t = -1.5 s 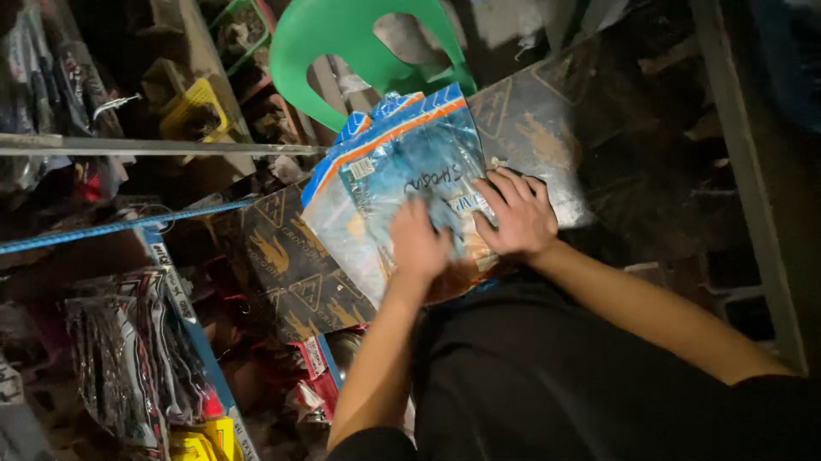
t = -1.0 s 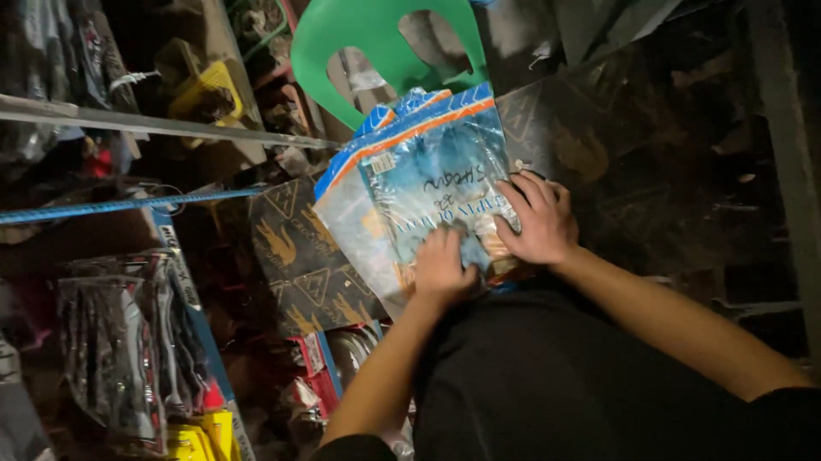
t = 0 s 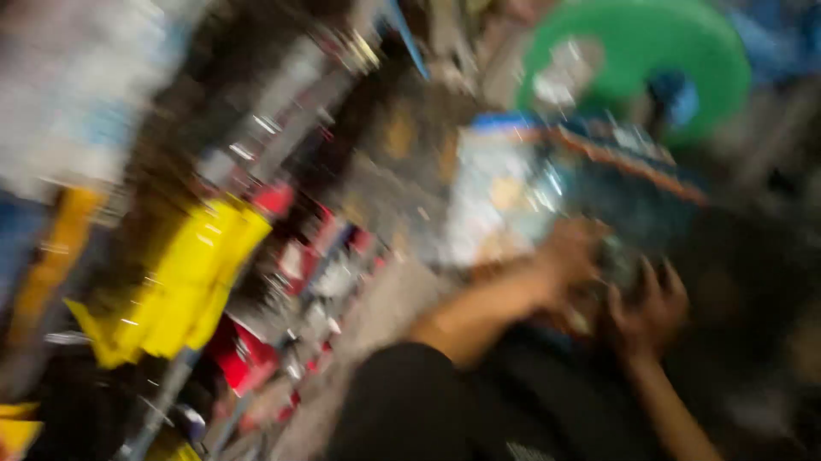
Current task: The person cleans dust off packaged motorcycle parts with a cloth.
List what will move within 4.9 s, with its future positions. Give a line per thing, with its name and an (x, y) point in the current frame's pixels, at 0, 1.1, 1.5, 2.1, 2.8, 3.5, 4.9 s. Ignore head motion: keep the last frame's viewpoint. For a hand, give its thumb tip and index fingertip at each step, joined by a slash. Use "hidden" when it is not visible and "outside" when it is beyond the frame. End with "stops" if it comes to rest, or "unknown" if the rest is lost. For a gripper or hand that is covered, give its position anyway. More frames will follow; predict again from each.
light blue-green cloth: (613, 262) (580, 261) (547, 266) (510, 250) (584, 185) (629, 310) (621, 347)
blue and orange Toko packet marked Shogun: (603, 230) (603, 230) (575, 243) (559, 241) (549, 248) (561, 245) (611, 143)
left hand: (602, 284)/(607, 233) (550, 259)/(562, 248) (516, 211)/(504, 192) (501, 223)/(499, 213) (496, 226)/(493, 212) (502, 232)/(503, 231) (518, 172)/(512, 141)
right hand: (614, 285)/(647, 264) (575, 291)/(579, 243) (528, 287)/(539, 255) (521, 289)/(506, 250) (560, 223)/(556, 187) (612, 331)/(626, 321) (696, 214)/(684, 218)

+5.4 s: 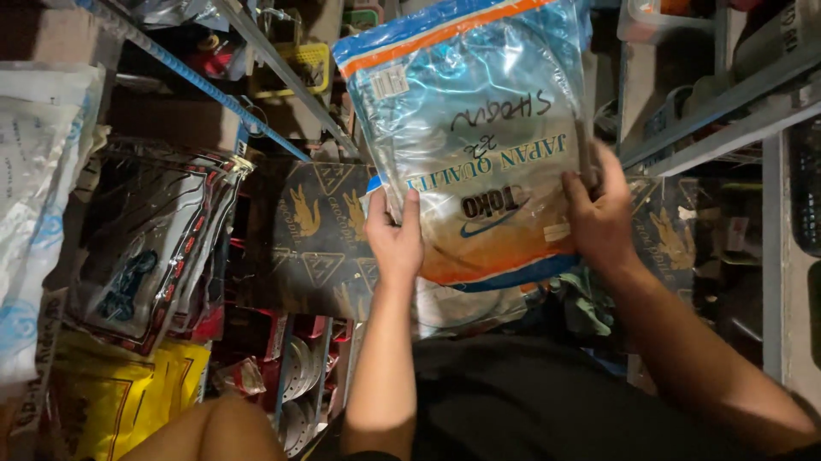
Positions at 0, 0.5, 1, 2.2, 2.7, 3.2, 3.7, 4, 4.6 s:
light blue-green cloth: (584, 305) (584, 305) (584, 305) (584, 305) (584, 305) (584, 305) (490, 236) (472, 252) (484, 247)
blue and orange Toko packet marked Shogun: (477, 147) (449, 160) (300, 223) outside outside hidden hidden hidden hidden
clear YSK cable packet with red print: (462, 309) (462, 309) (462, 309) (462, 309) (462, 309) (462, 309) (429, 236) (467, 239) (467, 239)
left hand: (413, 193)/(404, 183) (400, 226)/(355, 197) (292, 344)/(222, 327) outside outside (379, 275)/(362, 253) (420, 269)/(392, 239) (462, 282)/(450, 246) (490, 286)/(464, 254)
right hand: (567, 175)/(584, 141) (559, 169)/(579, 133) (459, 186)/(458, 143) outside outside (473, 261)/(474, 218) (493, 256)/(501, 216) (498, 254)/(503, 231) (518, 269)/(526, 241)

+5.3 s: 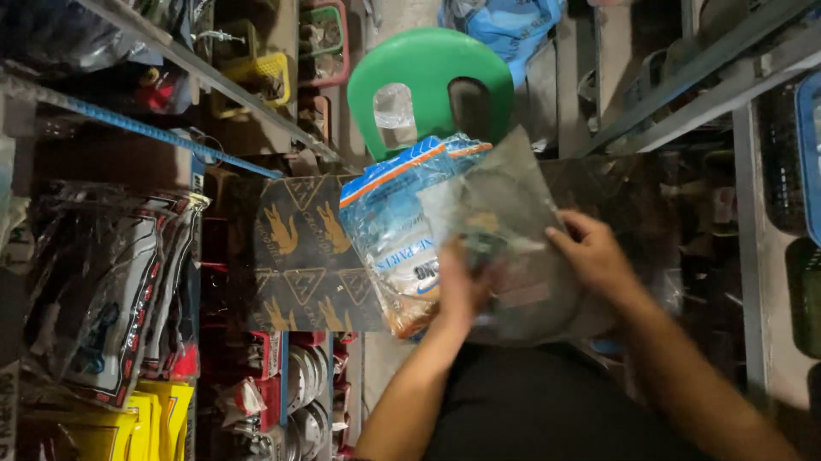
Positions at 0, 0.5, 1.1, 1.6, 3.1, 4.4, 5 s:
light blue-green cloth: (477, 250) (396, 220) (424, 190) (411, 233) (510, 251) (416, 217) (530, 211)
clear YSK cable packet with red print: (516, 243) (496, 243) stops
left hand: (490, 265)/(461, 234) (403, 223)/(364, 207) (432, 211)/(414, 190) (430, 243)/(422, 217) (540, 279)/(546, 252) (431, 230)/(425, 191) (523, 236)/(532, 211)
right hand: (550, 234)/(545, 222) (490, 276)/(490, 248) (533, 273)/(540, 245) (537, 283)/(543, 254) (543, 290)/(551, 270) (532, 279)/(540, 253) (531, 282)/(540, 259)

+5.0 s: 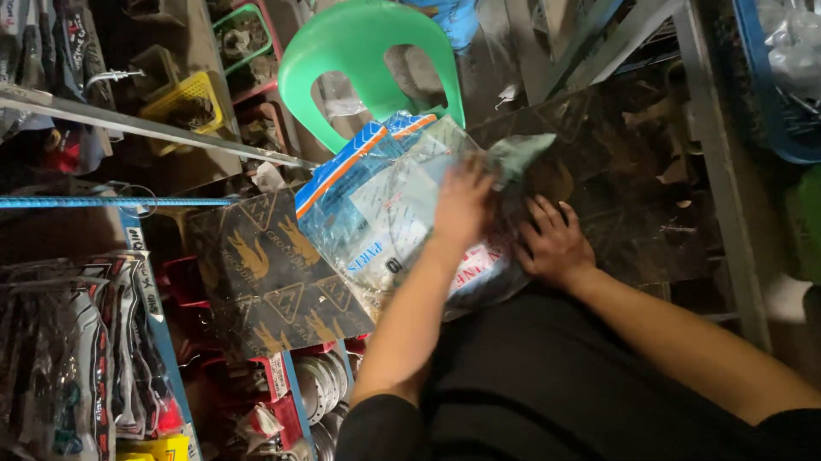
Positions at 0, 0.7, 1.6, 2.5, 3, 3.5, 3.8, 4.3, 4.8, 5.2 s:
light blue-green cloth: (494, 173) (408, 203) (443, 153) (481, 198) (438, 173) (490, 230) (456, 157) (488, 230) (442, 220) (462, 215)
left hand: (496, 200)/(498, 172) (414, 226)/(397, 217) (446, 162)/(426, 142) (475, 223)/(456, 189) (451, 198)/(424, 207) (493, 264)/(469, 226) (462, 181)/(435, 155) (496, 274)/(481, 244) (444, 234)/(450, 211) (490, 250)/(481, 197)

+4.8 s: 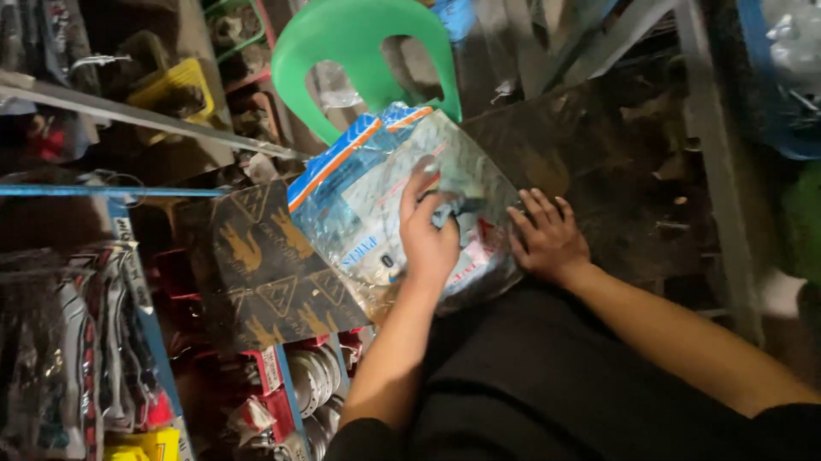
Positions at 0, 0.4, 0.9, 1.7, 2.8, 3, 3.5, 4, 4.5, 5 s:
light blue-green cloth: (443, 207) (462, 204) (458, 260) (445, 239) (431, 227) (389, 188) (460, 218) (403, 205) (470, 224) (432, 200)
left hand: (445, 222)/(451, 199) (489, 240)/(481, 187) (465, 230)/(454, 187) (437, 261)/(437, 219) (441, 235)/(439, 213) (407, 180)/(375, 169) (476, 234)/(473, 206) (422, 218)/(410, 190) (494, 239)/(490, 216) (447, 223)/(436, 188)

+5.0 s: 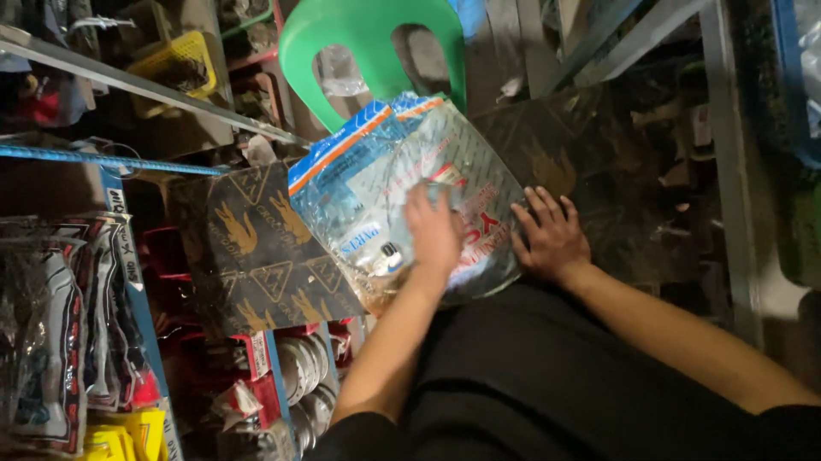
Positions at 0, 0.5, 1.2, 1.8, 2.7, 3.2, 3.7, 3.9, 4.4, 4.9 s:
light blue-green cloth: (440, 197) (413, 191) (378, 184) (465, 159) (430, 251) (436, 243) (436, 244) (436, 242) (479, 239) (489, 215)
clear YSK cable packet with red print: (445, 201) (445, 201) (445, 201) (445, 201) (445, 201) (445, 201) (445, 201) (445, 201) (448, 227) (447, 222)
left hand: (453, 221)/(445, 185) (432, 207)/(429, 178) (405, 201)/(394, 174) (472, 178)/(479, 147) (442, 267)/(429, 235) (455, 257)/(449, 230) (455, 260)/(446, 233) (456, 253)/(438, 235) (455, 225)/(450, 215) (415, 243)/(388, 243)
right hand: (515, 234)/(516, 205) (514, 234)/(516, 205) (512, 232)/(514, 203) (508, 234)/(508, 206) (509, 235)/(509, 206) (507, 233)/(508, 205) (506, 236)/(505, 208) (505, 235)/(504, 208) (484, 218)/(482, 213) (494, 237)/(496, 198)

